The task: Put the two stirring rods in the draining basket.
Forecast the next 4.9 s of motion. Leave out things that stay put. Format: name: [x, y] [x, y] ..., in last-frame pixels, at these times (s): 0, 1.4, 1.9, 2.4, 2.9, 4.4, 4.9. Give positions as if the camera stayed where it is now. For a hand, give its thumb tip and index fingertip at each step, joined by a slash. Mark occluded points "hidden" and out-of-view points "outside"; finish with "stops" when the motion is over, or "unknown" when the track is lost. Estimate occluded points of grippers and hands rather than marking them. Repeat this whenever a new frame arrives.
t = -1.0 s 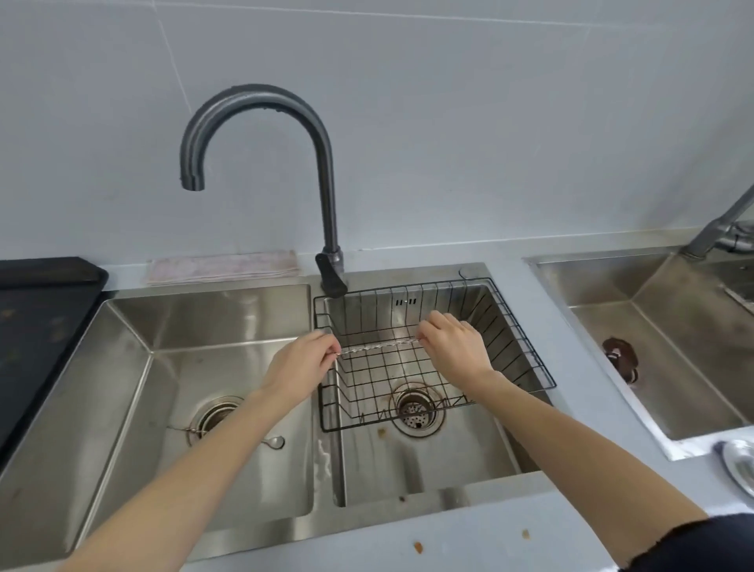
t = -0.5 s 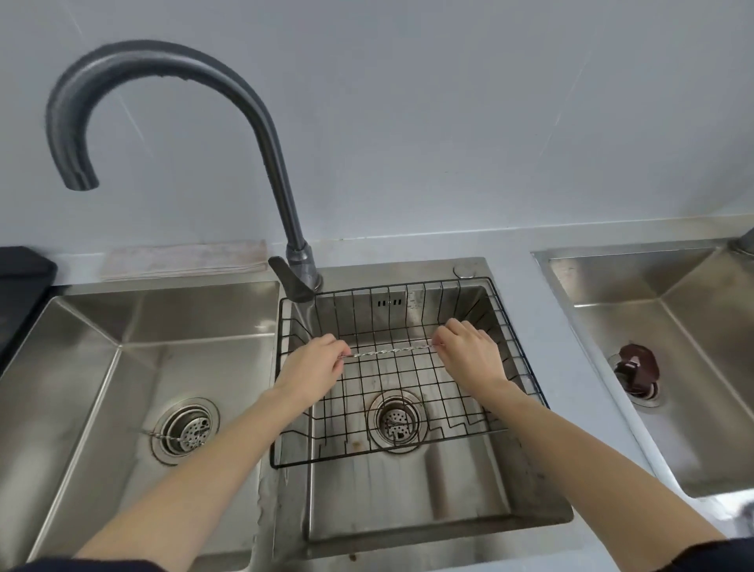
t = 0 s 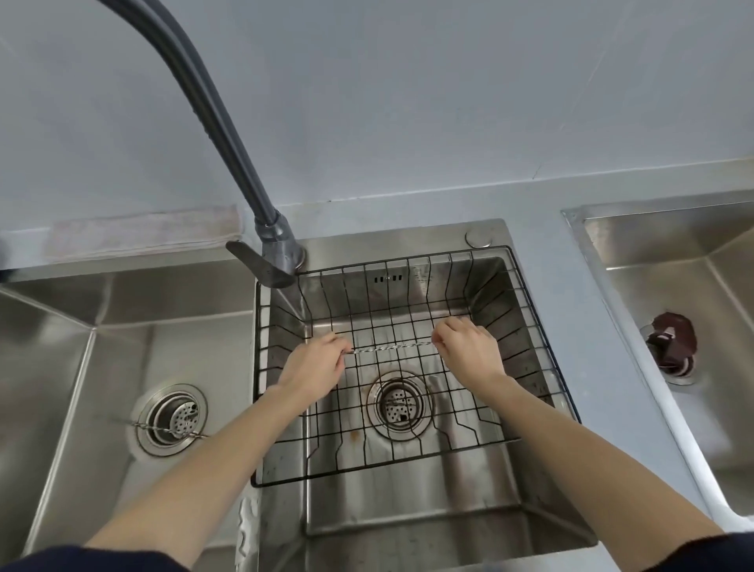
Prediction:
twisted metal stirring rod: [179, 433] [179, 433] [179, 433] [179, 433] [177, 432] [122, 410] [203, 418]
left hand: [341, 349]/[351, 341] [201, 401]/[206, 352] [96, 435]/[109, 385] [102, 430]/[121, 395] [142, 436]/[160, 412] [43, 421]/[69, 405] [127, 436]/[153, 417]
right hand: [444, 346]/[441, 346] [280, 394]/[283, 348] [172, 421]/[178, 380] [173, 423]/[183, 401] [198, 431]/[206, 420] [157, 411]/[152, 401] [268, 421]/[261, 407]

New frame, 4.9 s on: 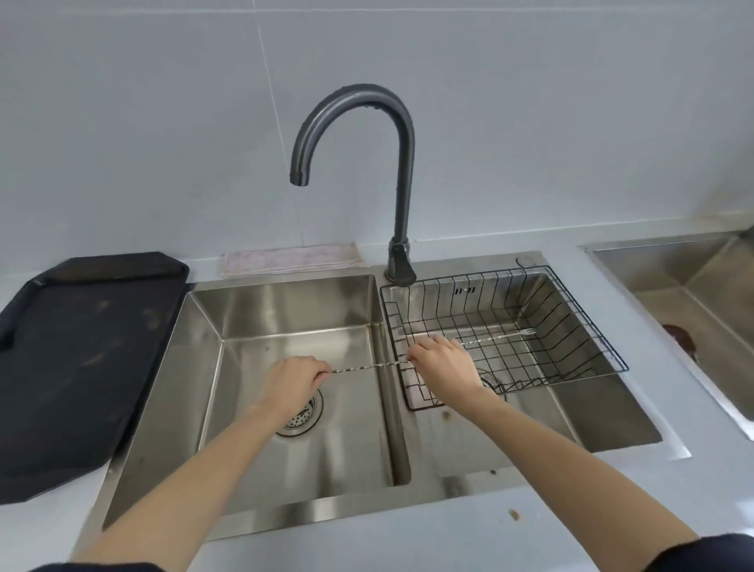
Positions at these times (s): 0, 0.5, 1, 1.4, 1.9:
twisted metal stirring rod: [365, 367] [459, 348] [485, 354] [479, 369] [477, 371]
left hand: [332, 365]/[337, 361] [429, 346]/[430, 341] [456, 350]/[457, 352] [453, 359]/[452, 361] [450, 360]/[450, 361]
right hand: [423, 356]/[413, 352] [517, 338]/[504, 333] [535, 332]/[526, 333] [526, 346]/[519, 350] [524, 348]/[514, 352]

